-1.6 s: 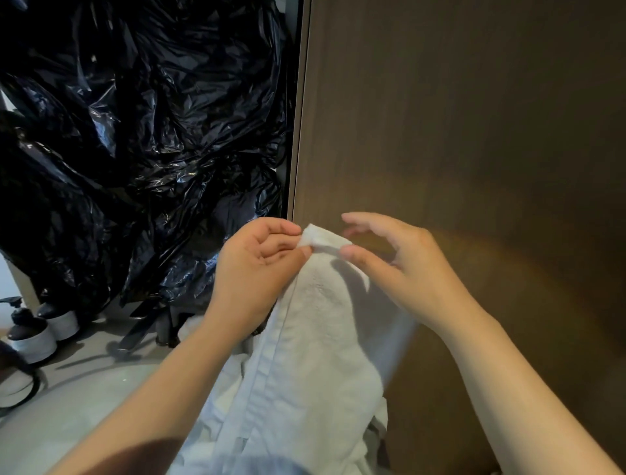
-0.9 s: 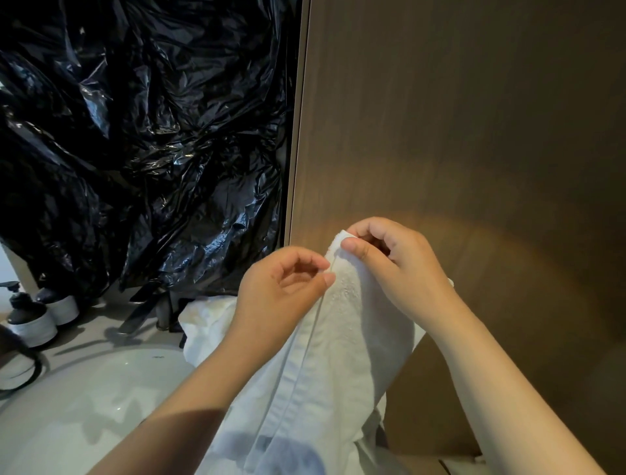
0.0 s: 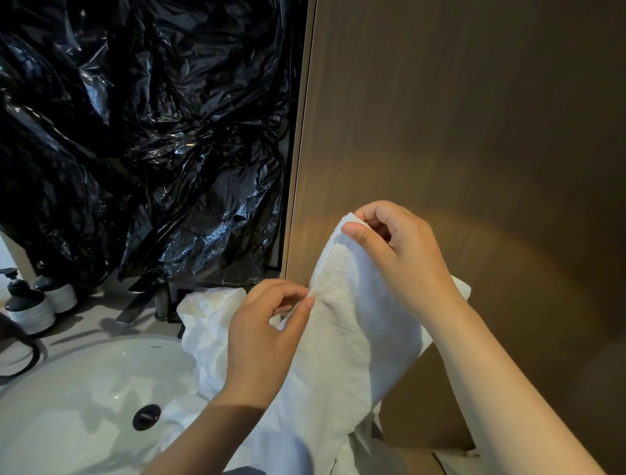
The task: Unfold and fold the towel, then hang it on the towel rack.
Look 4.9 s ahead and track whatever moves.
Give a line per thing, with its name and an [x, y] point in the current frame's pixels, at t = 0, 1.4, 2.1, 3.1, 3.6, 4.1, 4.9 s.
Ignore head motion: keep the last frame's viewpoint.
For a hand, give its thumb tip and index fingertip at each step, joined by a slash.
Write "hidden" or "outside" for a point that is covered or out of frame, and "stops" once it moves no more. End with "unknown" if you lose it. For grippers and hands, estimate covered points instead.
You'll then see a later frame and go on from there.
white hand towel: [337, 362] [357, 353] [321, 411] [312, 424] [311, 436] [309, 436] [318, 426]
left hand: [307, 300]/[311, 295] [338, 364]/[320, 363] [281, 379]/[273, 384] [235, 410]/[223, 426] [230, 414]/[221, 415] [226, 419]/[218, 438] [219, 381]/[195, 407]
right hand: [345, 222]/[347, 225] [386, 208]/[381, 214] [389, 299]/[383, 304] [387, 317]/[383, 315] [386, 329]/[383, 328] [389, 329]/[390, 320] [405, 343]/[407, 358]

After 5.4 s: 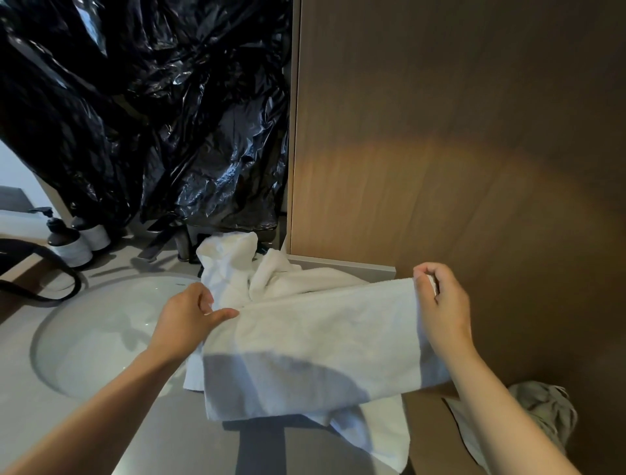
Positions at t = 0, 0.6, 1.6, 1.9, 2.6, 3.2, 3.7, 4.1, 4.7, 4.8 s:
white hand towel: [318, 351] [333, 345] [368, 427] outside hidden hidden hidden hidden hidden hidden
left hand: [235, 309]/[211, 310] [232, 328]/[224, 335] [418, 334]/[416, 328] outside unknown
right hand: [418, 274]/[413, 271] [422, 252]/[416, 251] [502, 251]/[501, 258] outside unknown

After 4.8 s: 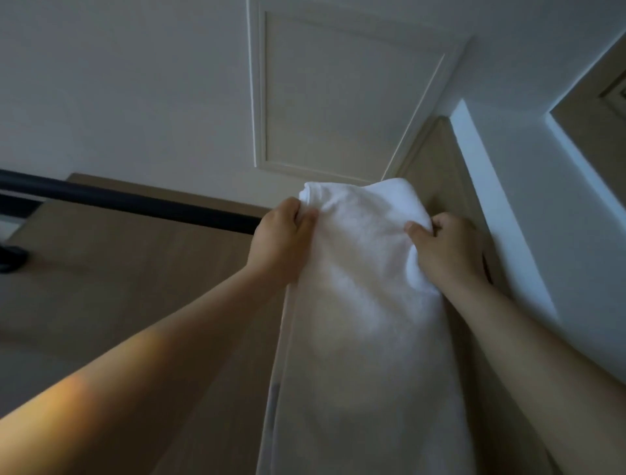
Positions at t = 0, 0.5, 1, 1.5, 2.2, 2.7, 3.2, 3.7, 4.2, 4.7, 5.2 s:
white hand towel: [367, 357] [357, 359] [372, 362] [355, 363] [367, 330] [371, 304] [369, 310] [356, 303] [354, 311] [352, 320] [348, 277]
left hand: [310, 206]/[296, 229] [312, 204]/[302, 230] [322, 263]/[290, 236] [317, 247]/[300, 221] [324, 215]/[311, 195] [315, 204]/[301, 194] [330, 245]/[291, 222] [309, 256]/[289, 280] [285, 284]/[267, 331] [267, 333]/[257, 358] [273, 258]/[271, 279]
right hand: [410, 219]/[421, 234] [376, 235]/[378, 241] [363, 231]/[385, 251] [372, 273]/[372, 241] [401, 236]/[406, 215] [419, 243]/[429, 220] [397, 254]/[416, 234] [399, 295]/[426, 283] [395, 323]/[413, 302] [399, 360]/[427, 299] [394, 285]/[413, 240]

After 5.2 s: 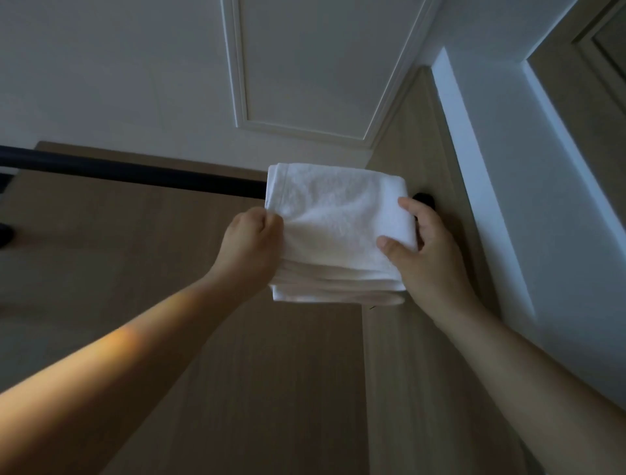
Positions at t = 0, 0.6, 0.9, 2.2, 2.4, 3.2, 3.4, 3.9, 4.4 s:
white hand towel: [337, 230] [341, 242] [336, 243] [336, 245] [333, 244] [332, 247] stops
left hand: [267, 217]/[268, 236] [282, 254]/[298, 268] [285, 268]/[291, 284] [284, 173]/[265, 175] [275, 169]/[263, 171] [291, 174]/[269, 188] [276, 193]/[261, 207] [268, 218]/[264, 234] [269, 203]/[262, 215]
right hand: [379, 235]/[395, 193] [393, 248]/[382, 268] [384, 261]/[374, 275] [403, 186]/[401, 204] [397, 192]/[395, 210] [383, 202]/[380, 210] [383, 205]/[376, 214] [376, 199]/[375, 208] [383, 202]/[402, 201]

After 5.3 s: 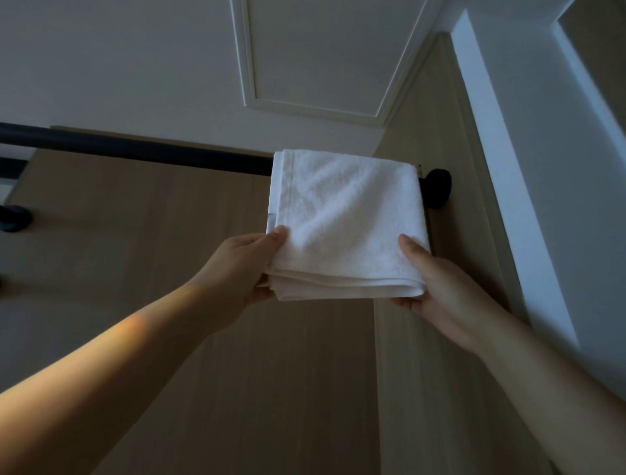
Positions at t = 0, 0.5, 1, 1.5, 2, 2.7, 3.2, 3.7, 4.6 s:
white hand towel: [347, 223] [346, 210] [344, 213] [335, 218] [345, 223] [360, 223] [363, 226] [378, 280] hidden
left hand: [286, 227]/[298, 247] [256, 230]/[284, 248] [257, 219]/[277, 245] [277, 248]/[281, 258] [281, 244]/[291, 258] [301, 244]/[300, 271] [301, 267]/[304, 283] outside unknown
right hand: [395, 239]/[377, 261] [295, 279]/[300, 249] [321, 275]/[318, 276] [348, 274]/[353, 266] [380, 240]/[385, 243] [406, 234]/[400, 254] [414, 282]/[413, 303] outside unknown

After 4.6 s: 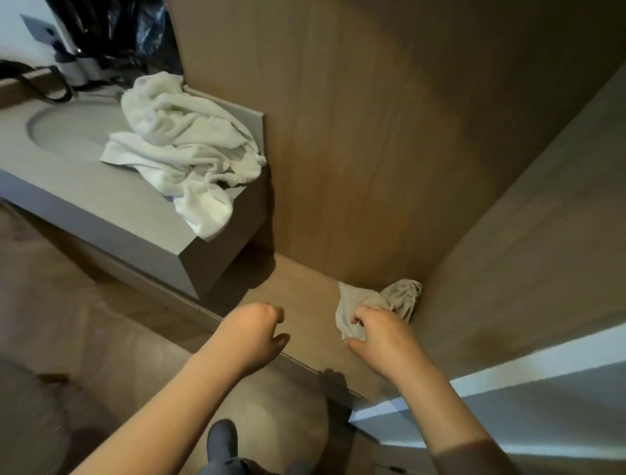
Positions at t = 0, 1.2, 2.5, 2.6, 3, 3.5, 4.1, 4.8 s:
crumpled white towel: [186, 122] [186, 122] [186, 122] [186, 122] [185, 122] [167, 118] [156, 80] [162, 115]
left hand: [292, 329]/[288, 312] [120, 196]/[124, 190] [141, 84]/[145, 76] [145, 85]/[152, 73] [151, 85]/[151, 82] [133, 87]/[117, 86] [114, 24]/[115, 28] [133, 65]/[117, 79]
right hand: [345, 335]/[347, 317] [170, 206]/[181, 198] [176, 107]/[193, 102] [172, 98]/[192, 95] [186, 112]/[189, 114] [163, 102]/[182, 106] [150, 72]/[148, 80] [142, 87]/[170, 113]

